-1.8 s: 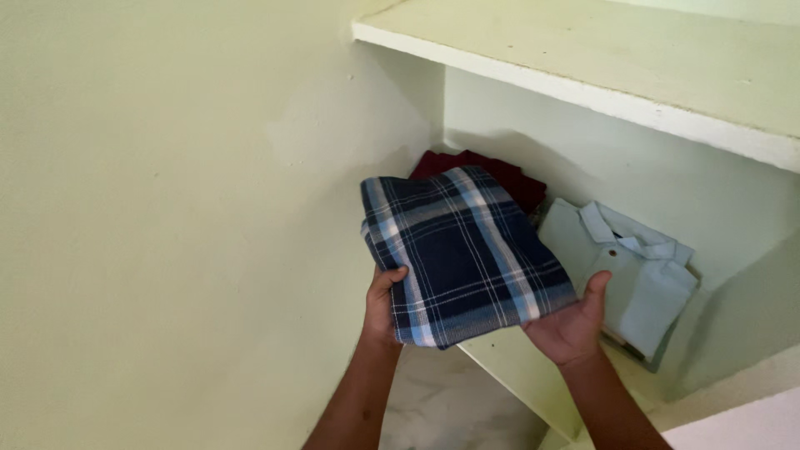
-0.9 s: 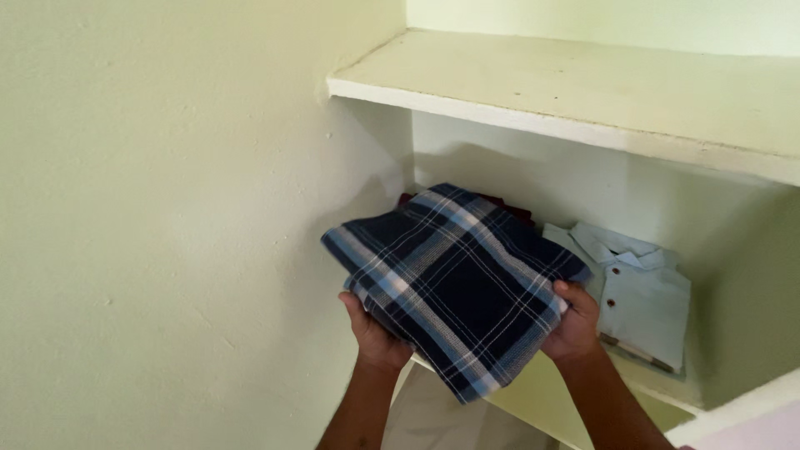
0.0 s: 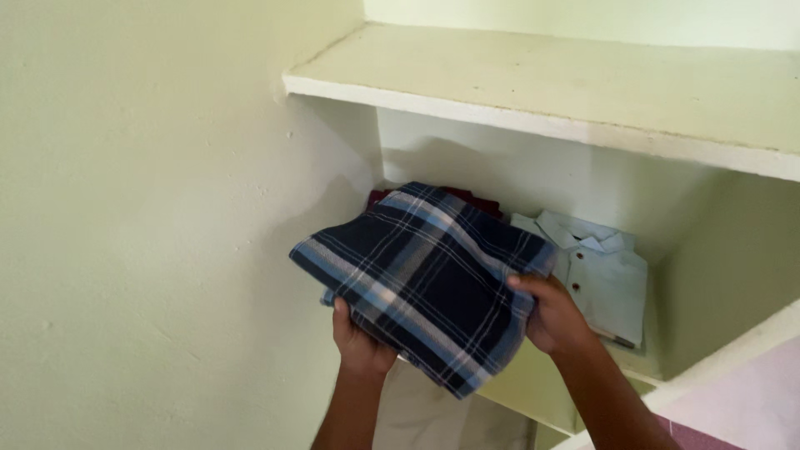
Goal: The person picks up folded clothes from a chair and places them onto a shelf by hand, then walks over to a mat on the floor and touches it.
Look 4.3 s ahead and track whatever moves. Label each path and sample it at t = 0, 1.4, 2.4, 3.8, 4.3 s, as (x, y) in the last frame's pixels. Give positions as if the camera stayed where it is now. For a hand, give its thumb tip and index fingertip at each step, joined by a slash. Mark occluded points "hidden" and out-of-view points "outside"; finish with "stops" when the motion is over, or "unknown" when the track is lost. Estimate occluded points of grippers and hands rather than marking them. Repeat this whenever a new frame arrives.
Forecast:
folded navy plaid cloth: (428, 278) (491, 87) (480, 79) (520, 265) (520, 265)
left hand: (337, 298)/(372, 272) (432, 152)/(443, 141) (471, 138)/(462, 123) (482, 194)/(454, 156) (520, 252)/(498, 206)
right hand: (512, 279)/(501, 256) (518, 119)/(514, 116) (472, 148)/(481, 127) (504, 211)/(509, 167) (547, 276)/(568, 230)

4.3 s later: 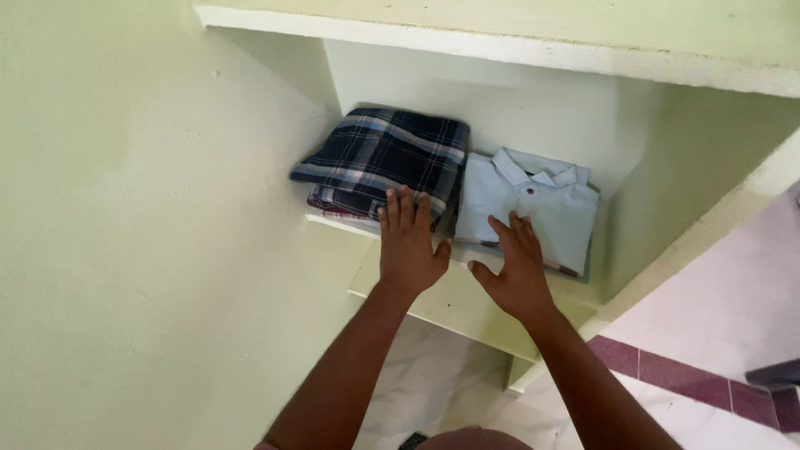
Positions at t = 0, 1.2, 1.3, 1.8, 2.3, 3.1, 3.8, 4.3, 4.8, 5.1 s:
left hand: (445, 242)/(421, 194) (609, 426)/(604, 354) (617, 433)/(611, 360) outside outside outside unknown
right hand: (472, 265)/(493, 218) outside/(671, 419) outside/(684, 429) outside outside unknown

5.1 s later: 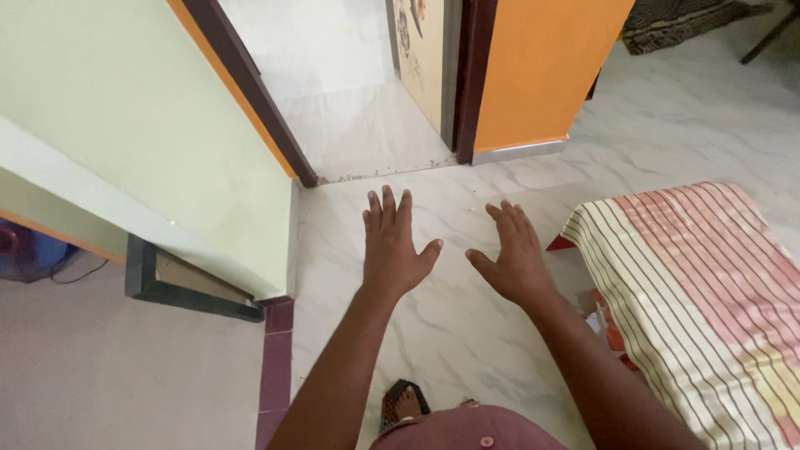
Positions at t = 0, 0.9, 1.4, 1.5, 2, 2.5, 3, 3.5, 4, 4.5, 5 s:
left hand: (439, 243)/(404, 191) (462, 202)/(433, 145) (488, 183)/(462, 126) (491, 177)/(464, 121) (492, 165)/(467, 111) (476, 149)/(459, 96) (477, 137)/(463, 82) (482, 114)/(468, 62) (486, 107)/(475, 56) (500, 94)/(493, 45) (516, 78)/(513, 32)
right hand: (471, 255)/(493, 207) (486, 227)/(516, 179) (504, 203)/(533, 158) (508, 199)/(536, 154) (506, 182)/(532, 138) (497, 160)/(529, 121) (490, 153)/(523, 116) (496, 134)/(528, 98) (497, 118)/(528, 85) (515, 107)/(550, 77) (533, 90)/(567, 65)

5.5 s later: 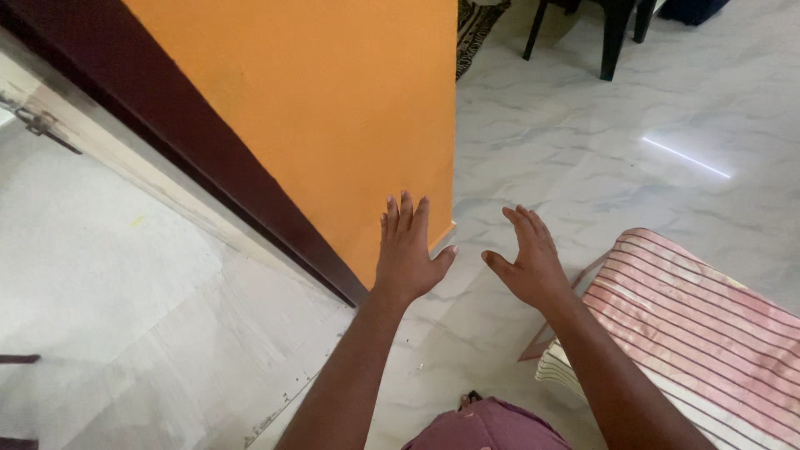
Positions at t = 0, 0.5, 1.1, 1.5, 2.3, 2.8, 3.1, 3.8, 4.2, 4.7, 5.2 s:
left hand: (453, 250)/(421, 197) (451, 191)/(422, 143) (464, 139)/(443, 92) (464, 113)/(450, 68) (490, 74)/(477, 30) (490, 65)/(483, 20) (489, 61)/(488, 15) (495, 58)/(501, 8) (499, 55)/(506, 7) (510, 52)/(524, 4) (528, 32)/outside
right hand: (487, 256)/(509, 210) (482, 196)/(506, 153) (485, 144)/(510, 106) (484, 127)/(512, 95) (514, 88)/(541, 58) (509, 76)/(541, 48) (509, 74)/(544, 48) (511, 74)/(552, 50) (514, 72)/(555, 47) (517, 70)/(560, 49) (508, 65)/(552, 47)

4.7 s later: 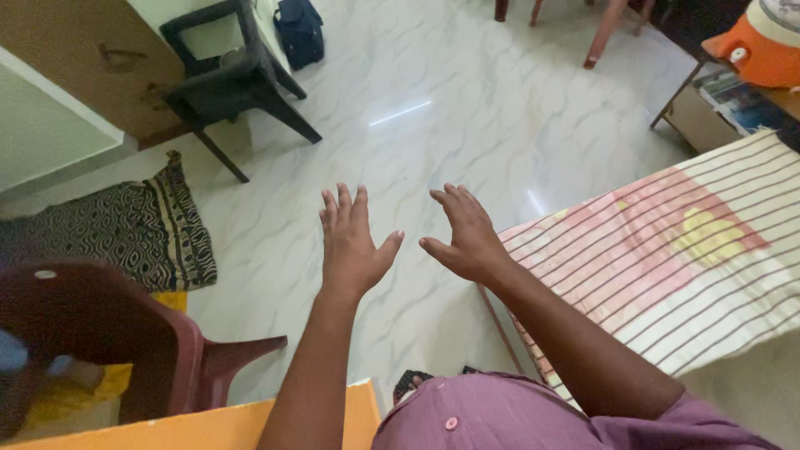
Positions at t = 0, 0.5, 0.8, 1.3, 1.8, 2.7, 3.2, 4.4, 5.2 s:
left hand: (400, 235)/(358, 186) (389, 203)/(355, 151) (383, 189)/(352, 138) (391, 137)/(361, 94) (382, 106)/(357, 64) (362, 69)/(345, 28) (369, 41)/(351, 4) (372, 9)/outside outside
right hand: (425, 243)/(436, 191) (403, 242)/(422, 195) (407, 215)/(428, 170) (423, 149)/(441, 109) (412, 110)/(430, 73) (387, 77)/(409, 43) (393, 42)/(413, 11) (390, 12)/outside outside

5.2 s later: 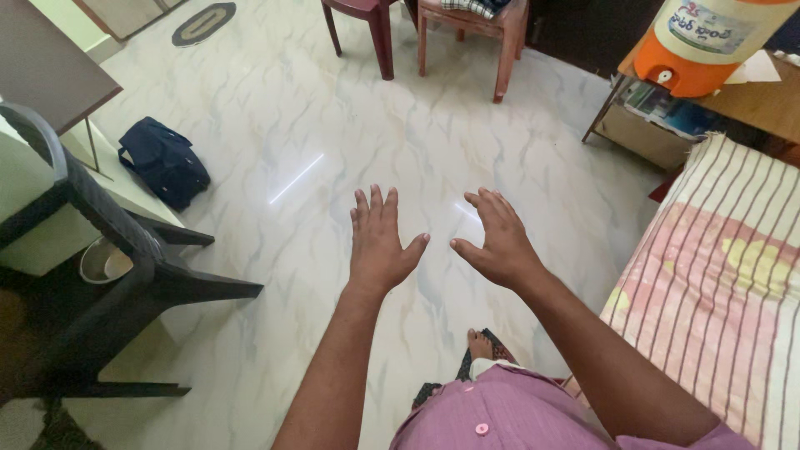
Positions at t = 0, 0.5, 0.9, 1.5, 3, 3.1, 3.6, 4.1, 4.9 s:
left hand: (425, 238)/(389, 189) (422, 165)/(388, 120) (420, 136)/(390, 93) (412, 106)/(387, 64) (450, 42)/(435, 5) (447, 36)/(432, 0) outside outside outside
right hand: (455, 244)/(470, 195) (447, 168)/(458, 123) (443, 141)/(455, 99) (436, 114)/(454, 77) (473, 52)/(491, 25) (470, 47)/(487, 19) (467, 3)/outside outside outside

